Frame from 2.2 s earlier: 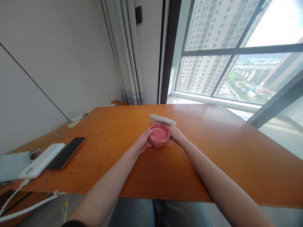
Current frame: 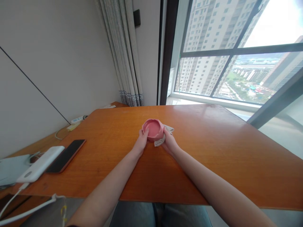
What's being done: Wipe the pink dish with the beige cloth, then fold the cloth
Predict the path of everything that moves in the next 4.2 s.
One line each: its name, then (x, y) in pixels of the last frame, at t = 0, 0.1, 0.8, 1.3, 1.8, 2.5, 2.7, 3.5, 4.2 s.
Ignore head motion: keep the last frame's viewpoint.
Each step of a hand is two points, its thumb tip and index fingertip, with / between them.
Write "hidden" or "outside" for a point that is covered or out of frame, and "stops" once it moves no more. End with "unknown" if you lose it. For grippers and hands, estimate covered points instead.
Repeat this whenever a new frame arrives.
pink dish: (153, 130) (156, 130) (156, 132) (156, 133) (179, 129) (204, 124) stops
beige cloth: (163, 136) (167, 133) (161, 141) (162, 148) (162, 148) (162, 148) (162, 148) (161, 143) (160, 140)
right hand: (162, 126)/(159, 124) (164, 125)/(161, 124) (162, 132)/(161, 132) (162, 129)/(160, 126) unknown

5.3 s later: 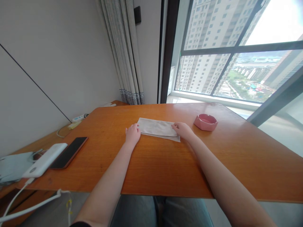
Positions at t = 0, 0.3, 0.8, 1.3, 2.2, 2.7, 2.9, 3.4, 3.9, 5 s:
beige cloth: (159, 129) (158, 131) (159, 131) (160, 132) (158, 130) (153, 131) (153, 131) (152, 131) (150, 131) (154, 130)
left hand: (138, 128)/(139, 126) (139, 131)/(136, 133) (140, 131)/(139, 133) (140, 133)/(137, 133) (139, 134)/(138, 130) (135, 129)/(135, 125) (137, 124)/(126, 123) (142, 129)/(134, 120) (132, 127)/(134, 123) (158, 137)/(161, 129)
right hand: (172, 125)/(173, 130) (175, 137)/(176, 136) (182, 136)/(178, 136) (180, 135)/(180, 135) (165, 130)/(173, 124) (162, 133)/(167, 126) (161, 133)/(166, 126) (161, 133)/(165, 126) (161, 133)/(165, 127) (160, 136)/(159, 127)

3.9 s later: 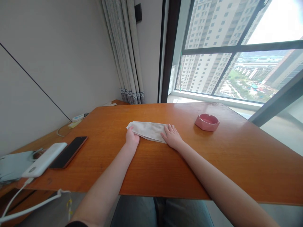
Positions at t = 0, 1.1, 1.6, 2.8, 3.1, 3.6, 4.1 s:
beige cloth: (151, 131) (154, 130) (157, 132) (219, 142) (225, 144) stops
left hand: (133, 126)/(134, 123) (159, 137)/(162, 129) (155, 131)/(155, 126) (159, 141)/(158, 133) (158, 139)/(157, 132) (151, 135)/(157, 134) (153, 136)/(158, 135)
right hand: (161, 133)/(165, 127) (160, 136)/(160, 127) (161, 128)/(161, 122) (221, 142)/(216, 138) (187, 132)/(184, 126) (153, 134)/(148, 130) (154, 134)/(150, 133)

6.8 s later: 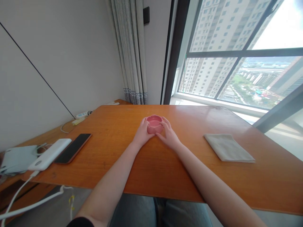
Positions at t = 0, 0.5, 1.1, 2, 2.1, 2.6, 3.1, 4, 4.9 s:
pink dish: (154, 124) (107, 123) stops
beige cloth: (228, 148) (228, 148) (228, 148) (160, 142) (147, 141) (101, 144) (95, 145) stops
left hand: (155, 133)/(151, 126) (115, 128)/(105, 122) (113, 129)/(103, 124) (145, 135)/(147, 134) (140, 135)/(139, 132) (90, 149)/(97, 144) (119, 135)/(123, 132) (162, 132)/(163, 131) (122, 116)/(118, 113)
right hand: (157, 134)/(158, 125) (159, 133)/(161, 122) (195, 128)/(196, 128) (159, 133)/(162, 137) (156, 130)/(159, 136) (163, 132)/(166, 137) (161, 130)/(164, 135) (158, 126)/(156, 129) (160, 125)/(156, 130)

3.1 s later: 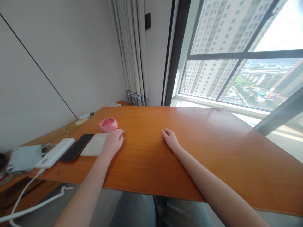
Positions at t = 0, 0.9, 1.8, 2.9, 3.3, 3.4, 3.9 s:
pink dish: (108, 125) (108, 125) (108, 125) (158, 125) (160, 127) stops
left hand: (121, 135)/(125, 133) (163, 133)/(164, 132) (124, 118)/(120, 114) (158, 130)/(155, 132) (161, 133)/(157, 135) (161, 134)/(157, 135) (135, 129)/(135, 126)
right hand: (162, 131)/(164, 136) (159, 127)/(157, 130) (160, 126)/(157, 131) (165, 123)/(162, 121) (164, 124)/(161, 122) (165, 125)/(162, 123) (165, 126)/(162, 124)

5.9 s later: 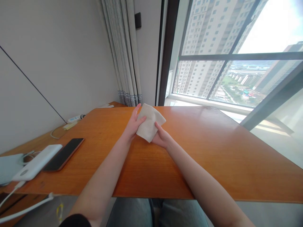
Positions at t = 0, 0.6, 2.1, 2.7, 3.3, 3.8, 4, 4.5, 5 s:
beige cloth: (150, 122) (152, 128) (154, 130) (152, 130) (151, 131) (154, 129) (149, 133) stops
left hand: (147, 116)/(140, 105) (146, 127)/(145, 126) (145, 123)/(143, 118) (146, 127)/(144, 118) (147, 129)/(146, 125) (148, 126)/(143, 121) (144, 128)/(142, 119) stops

